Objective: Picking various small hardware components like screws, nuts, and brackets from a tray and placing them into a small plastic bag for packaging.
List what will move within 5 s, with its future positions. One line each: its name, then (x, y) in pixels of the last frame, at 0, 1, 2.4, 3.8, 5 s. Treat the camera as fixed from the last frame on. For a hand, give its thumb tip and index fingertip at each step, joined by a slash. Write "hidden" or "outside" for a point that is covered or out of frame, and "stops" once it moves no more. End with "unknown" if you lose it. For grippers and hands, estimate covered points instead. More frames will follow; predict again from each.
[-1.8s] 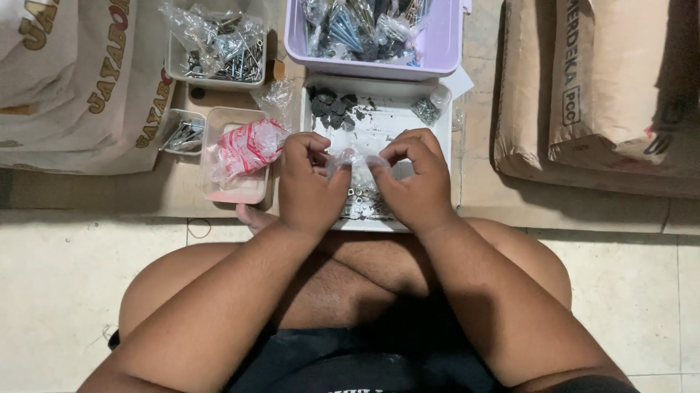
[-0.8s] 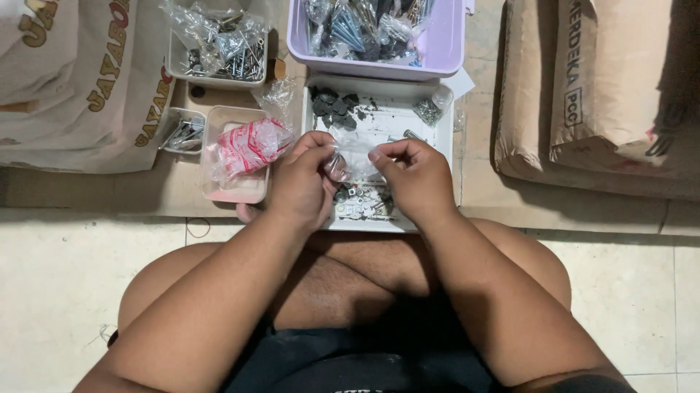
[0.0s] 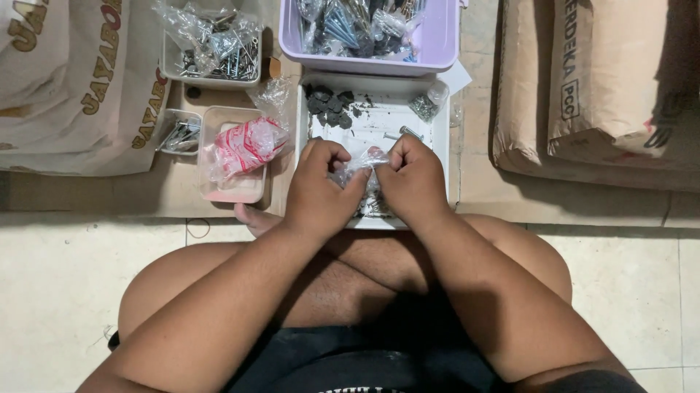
small clear plastic bag: (361, 166) (337, 154) (341, 128) (329, 126) (334, 132)
left hand: (361, 174)/(345, 160) (325, 158)/(318, 129) (330, 132)/(319, 138) (315, 141)/(312, 116) (312, 141)/(320, 122)
right hand: (380, 152)/(396, 167) (452, 107)/(452, 96) (419, 153)/(415, 133) (350, 202)/(347, 170) (368, 188)/(357, 182)

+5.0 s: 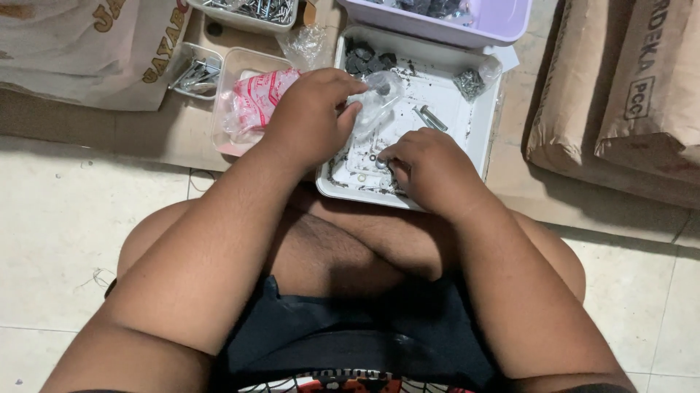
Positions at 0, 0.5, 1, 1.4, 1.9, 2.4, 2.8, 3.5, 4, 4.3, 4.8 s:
small clear plastic bag: (375, 103) (380, 118) (383, 120) (387, 123) (386, 111) (386, 115) (388, 114) stops
round silver nut: (380, 165) (380, 165) (380, 165) (380, 165) (380, 165) (380, 158) (381, 153) (384, 113) (385, 114) stops
small silver square nut: hidden hidden hidden hidden hidden hidden hidden hidden (398, 164) (404, 152) (402, 109)
left hand: (350, 109)/(362, 90) (358, 121)/(373, 104) (374, 131)/(380, 127) (374, 135)/(365, 131) (367, 117)/(366, 113) (362, 119)/(364, 111) (364, 122)/(369, 110) (369, 124)/(372, 112) (364, 120)/(367, 108) stops
right hand: (399, 169)/(388, 160) (394, 139)/(386, 115) (396, 146)/(391, 137) (404, 157)/(398, 144) (385, 177)/(383, 156) (394, 173)/(390, 163) (392, 155)/(388, 148) (412, 173)/(403, 156) (410, 172)/(405, 159) (417, 160)/(413, 151) (409, 152)/(411, 141)

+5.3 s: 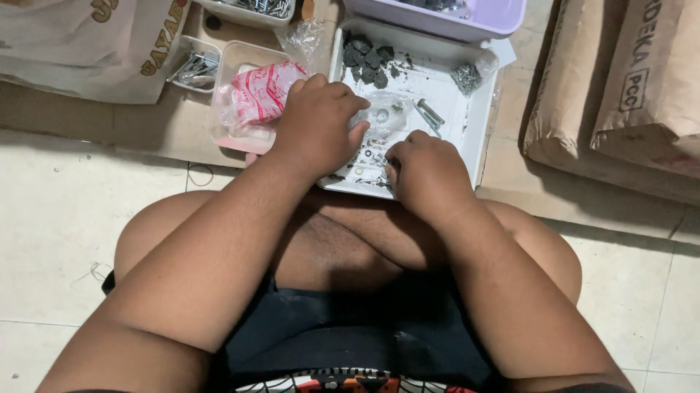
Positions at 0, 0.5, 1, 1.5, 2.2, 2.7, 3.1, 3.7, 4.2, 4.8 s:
left hand: (361, 124)/(360, 104) (366, 122)/(370, 114) (367, 120)/(368, 111) (364, 118)/(366, 114) (361, 116)/(366, 100) (364, 121)/(364, 110) (362, 119)/(364, 109) (358, 118)/(362, 105) (362, 128)/(365, 100) (352, 111)/(357, 93)
right hand: (392, 169)/(394, 161) (395, 168)/(399, 163) (399, 164)/(398, 158) (402, 163)/(399, 153) (423, 131)/(421, 117) (425, 176)/(419, 164) (433, 166)/(424, 161) (443, 176)/(436, 165) (432, 156)/(435, 148) (408, 178)/(405, 163)

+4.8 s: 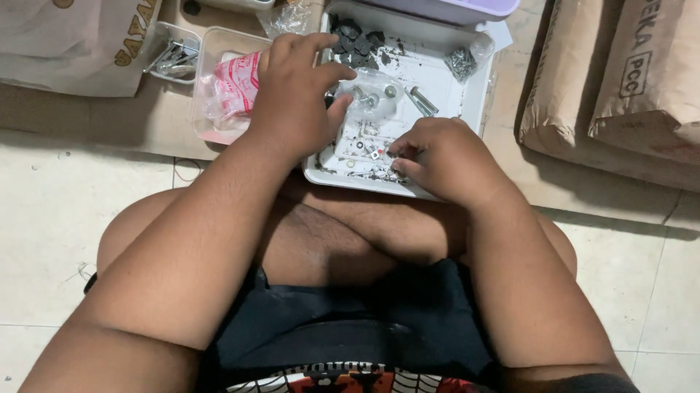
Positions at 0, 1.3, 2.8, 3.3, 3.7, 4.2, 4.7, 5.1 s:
left hand: (343, 100)/(347, 81) (348, 111)/(352, 90) (342, 99)/(347, 93) (341, 101)/(346, 93) (342, 102)/(345, 95) (317, 76)/(322, 63) (332, 92)/(334, 82) (331, 86)/(328, 67)
right hand: (401, 169)/(398, 154) (371, 157)/(376, 154) (369, 160)/(365, 150) (375, 156)/(369, 150) (371, 156)/(366, 151) (374, 161)/(362, 148) (405, 113)/(403, 99) (405, 180)/(399, 164)

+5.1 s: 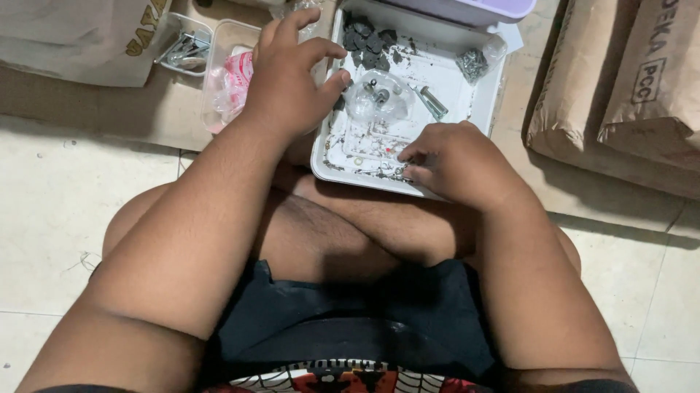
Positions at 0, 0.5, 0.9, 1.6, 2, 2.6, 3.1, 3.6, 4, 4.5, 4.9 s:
small clear plastic bag: (378, 97) (378, 97) (378, 97) (378, 97) (383, 105) (380, 109) (380, 118) (378, 119) (379, 122) (382, 117) (382, 110)
left hand: (341, 80)/(339, 61) (340, 79)/(339, 65) (342, 82)/(343, 68) (361, 93)/(353, 72) (361, 99)/(355, 99) (361, 87)/(357, 90) (365, 116)/(360, 89) (360, 97)/(360, 85) (365, 98)/(369, 90) (358, 128)/(364, 124) (358, 125)/(369, 99)
right hand: (412, 176)/(407, 160) (404, 166)/(406, 156) (416, 150)/(415, 139) (418, 180)/(415, 172) (407, 128)/(407, 112) (427, 172)/(423, 161) (423, 169)/(421, 160) (420, 169)/(423, 164) (403, 150)/(406, 142) (408, 136)/(397, 130) (412, 117)/(397, 104)

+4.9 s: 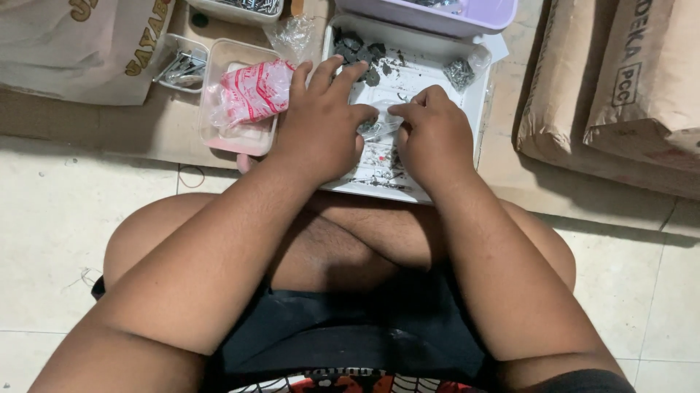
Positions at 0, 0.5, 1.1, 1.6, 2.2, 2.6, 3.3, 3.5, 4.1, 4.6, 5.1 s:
left hand: (356, 137)/(366, 111) (351, 134)/(350, 122) (343, 159)/(351, 165) (353, 167)/(349, 167) (373, 143)/(370, 137) (366, 136)/(367, 124) (343, 120)/(341, 114) (332, 141)/(325, 131) (310, 153)/(311, 160) (376, 144)/(375, 144) (380, 150)/(380, 145)
right hand: (409, 128)/(394, 115) (411, 179)/(405, 166) (401, 181)/(400, 170) (396, 127)/(396, 104) (415, 184)/(408, 176) (394, 183)/(386, 169) (387, 174)/(391, 170) (400, 142)/(398, 125) (408, 149)/(405, 139) (403, 155)/(398, 146) (403, 151)/(399, 147)

